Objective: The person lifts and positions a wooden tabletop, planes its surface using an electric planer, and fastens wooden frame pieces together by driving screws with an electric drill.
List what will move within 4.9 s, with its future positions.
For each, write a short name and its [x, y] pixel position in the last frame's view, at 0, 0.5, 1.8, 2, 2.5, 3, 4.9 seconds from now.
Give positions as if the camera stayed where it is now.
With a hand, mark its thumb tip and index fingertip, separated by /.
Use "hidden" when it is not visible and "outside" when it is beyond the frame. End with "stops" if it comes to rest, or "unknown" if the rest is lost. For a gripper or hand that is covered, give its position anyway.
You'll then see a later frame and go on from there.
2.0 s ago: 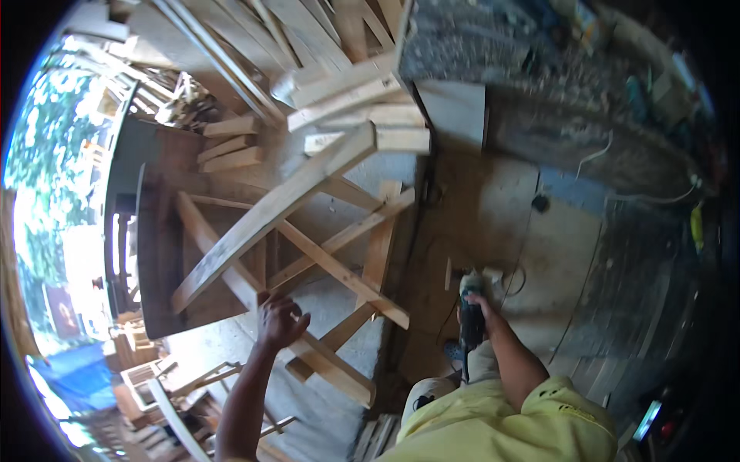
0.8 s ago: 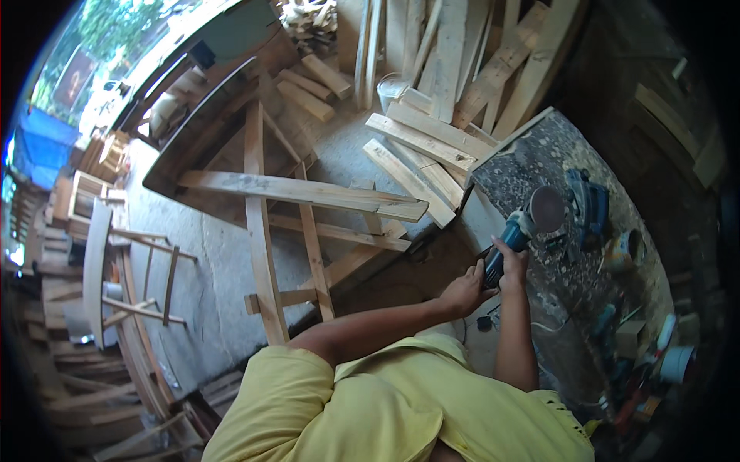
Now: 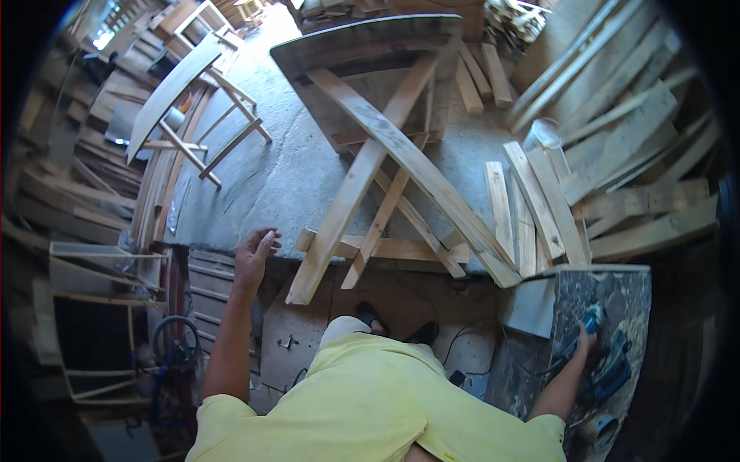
teal angle grinder with sanding disc: [590, 322] [565, 320] hidden hidden hidden hidden hidden
wooden cross-leg table with split top: [385, 141] [385, 141] [360, 98] [362, 97] [371, 108] [386, 103] [48, 89]
left hand: [270, 234]/[276, 230] [301, 269]/[311, 274] [307, 275]/[316, 292] [303, 280]/[311, 297] [298, 156]/[304, 162] [337, 80]/[345, 81] [37, 167]/[40, 160]
right hand: [579, 323]/[592, 331] [497, 179]/[512, 170] [405, 100]/[412, 106] [400, 105]/[411, 107] [398, 109]/[409, 108] [411, 117]/[425, 114] unknown

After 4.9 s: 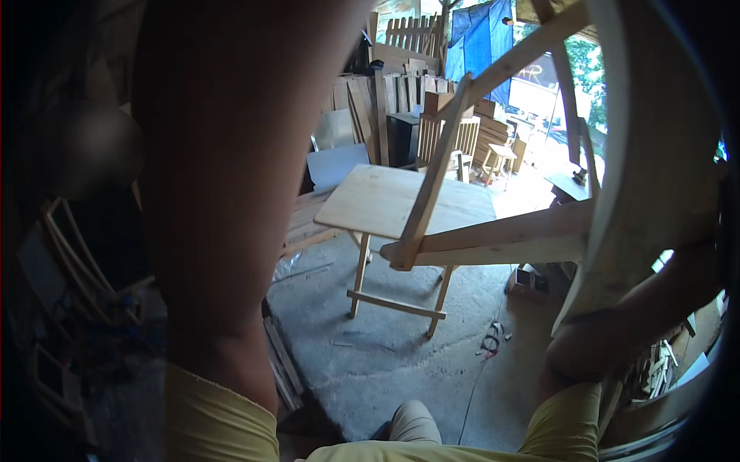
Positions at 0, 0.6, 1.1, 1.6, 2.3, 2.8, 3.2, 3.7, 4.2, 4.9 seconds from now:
wooden cross-leg table with split top: [601, 150] [531, 35] [522, 62] [509, 68] [506, 86] [489, 83] [490, 93] [493, 98] [460, 107] [421, 113]
left hand: [235, 132]/[254, 114] outside [528, 9]/outside [547, 51]/[521, 33] [535, 68]/[514, 53] [524, 73]/[496, 55] [521, 78]/[493, 64] [511, 153]/[479, 141] [451, 254]/[439, 256] [345, 251]/[329, 243]

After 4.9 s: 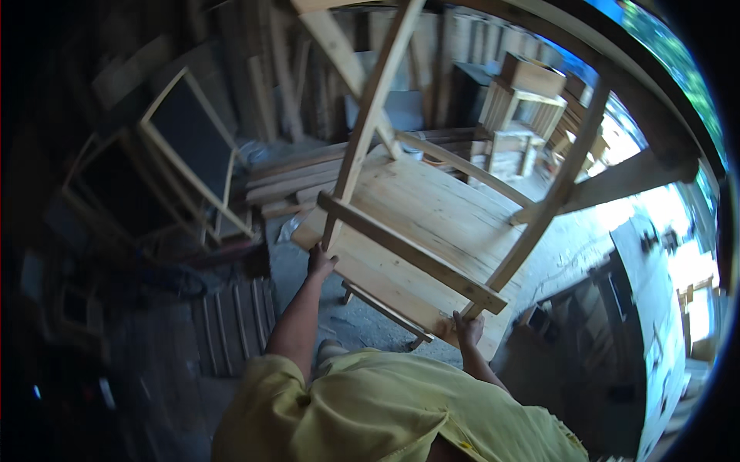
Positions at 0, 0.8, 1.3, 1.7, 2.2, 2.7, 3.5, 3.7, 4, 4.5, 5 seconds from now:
wooden cross-leg table with split top: [486, 104] [497, 119] [495, 104] [518, 101] [518, 101] [480, 86] [422, 106] [443, 94] [444, 105] stops
left hand: [338, 257]/[323, 242] [334, 247]/[328, 240] [325, 248]/[323, 241] [205, 40]/[201, 35] unknown
right hand: [454, 315]/[471, 313] [457, 325]/[467, 324] [453, 321]/[465, 321] [668, 345]/[666, 340] [668, 286]/[662, 278] [670, 129]/[686, 113] [651, 104]/[650, 92] [659, 106]/[658, 97] [656, 107]/[654, 101] [655, 104]/[652, 97] [664, 106]/[660, 95]

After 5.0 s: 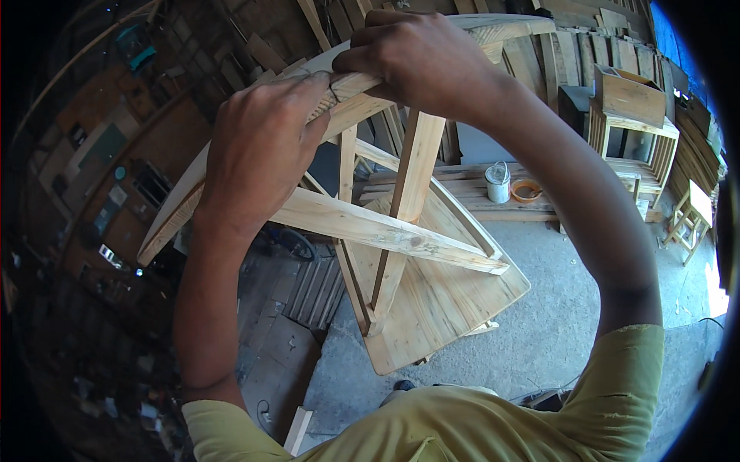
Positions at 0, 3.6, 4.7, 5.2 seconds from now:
wooden cross-leg table with split top: [364, 150] [441, 116] [466, 204] [471, 198]
left hand: [324, 110]/[321, 79] [289, 65]/[296, 66] [290, 92]/[305, 82] [334, 151]/[348, 146]
right hand: [361, 64]/[348, 58] [194, 148]/[211, 142] unknown

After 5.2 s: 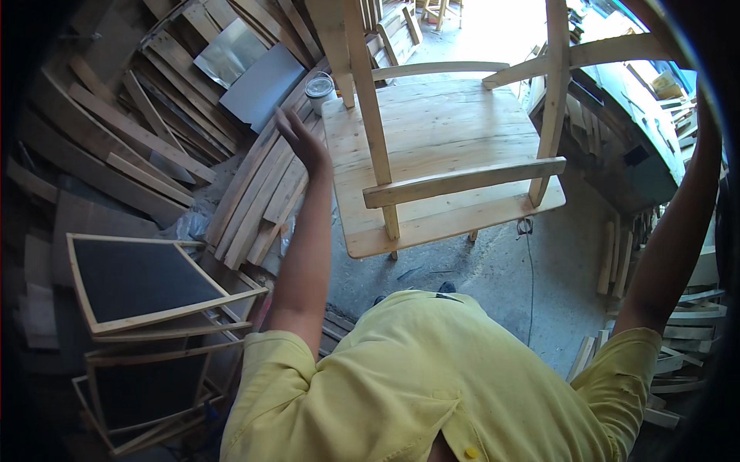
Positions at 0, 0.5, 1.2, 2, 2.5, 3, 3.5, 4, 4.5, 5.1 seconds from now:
wooden cross-leg table with split top: [475, 48] [492, 47] [445, 4] [434, 13] outside outside outside outside outside outside
left hand: [301, 111]/[289, 105] [388, 133]/[366, 125] [366, 128]/[355, 127] [372, 141]/[354, 154] [389, 177]/[367, 186] [373, 186]/[371, 194] [385, 185]/[377, 202] [240, 40]/[240, 39] outside unknown

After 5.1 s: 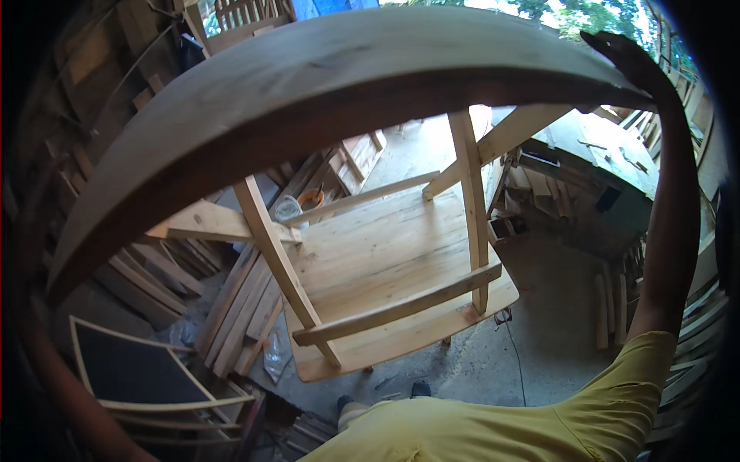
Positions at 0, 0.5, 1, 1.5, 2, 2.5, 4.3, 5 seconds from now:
wooden cross-leg table with split top: [353, 127] [344, 157] [358, 158] [586, 283] [551, 372] [571, 372] [606, 383] [559, 356]
left hand: [48, 190]/[48, 157] [61, 210]/[66, 191] [51, 230]/[61, 228] unknown

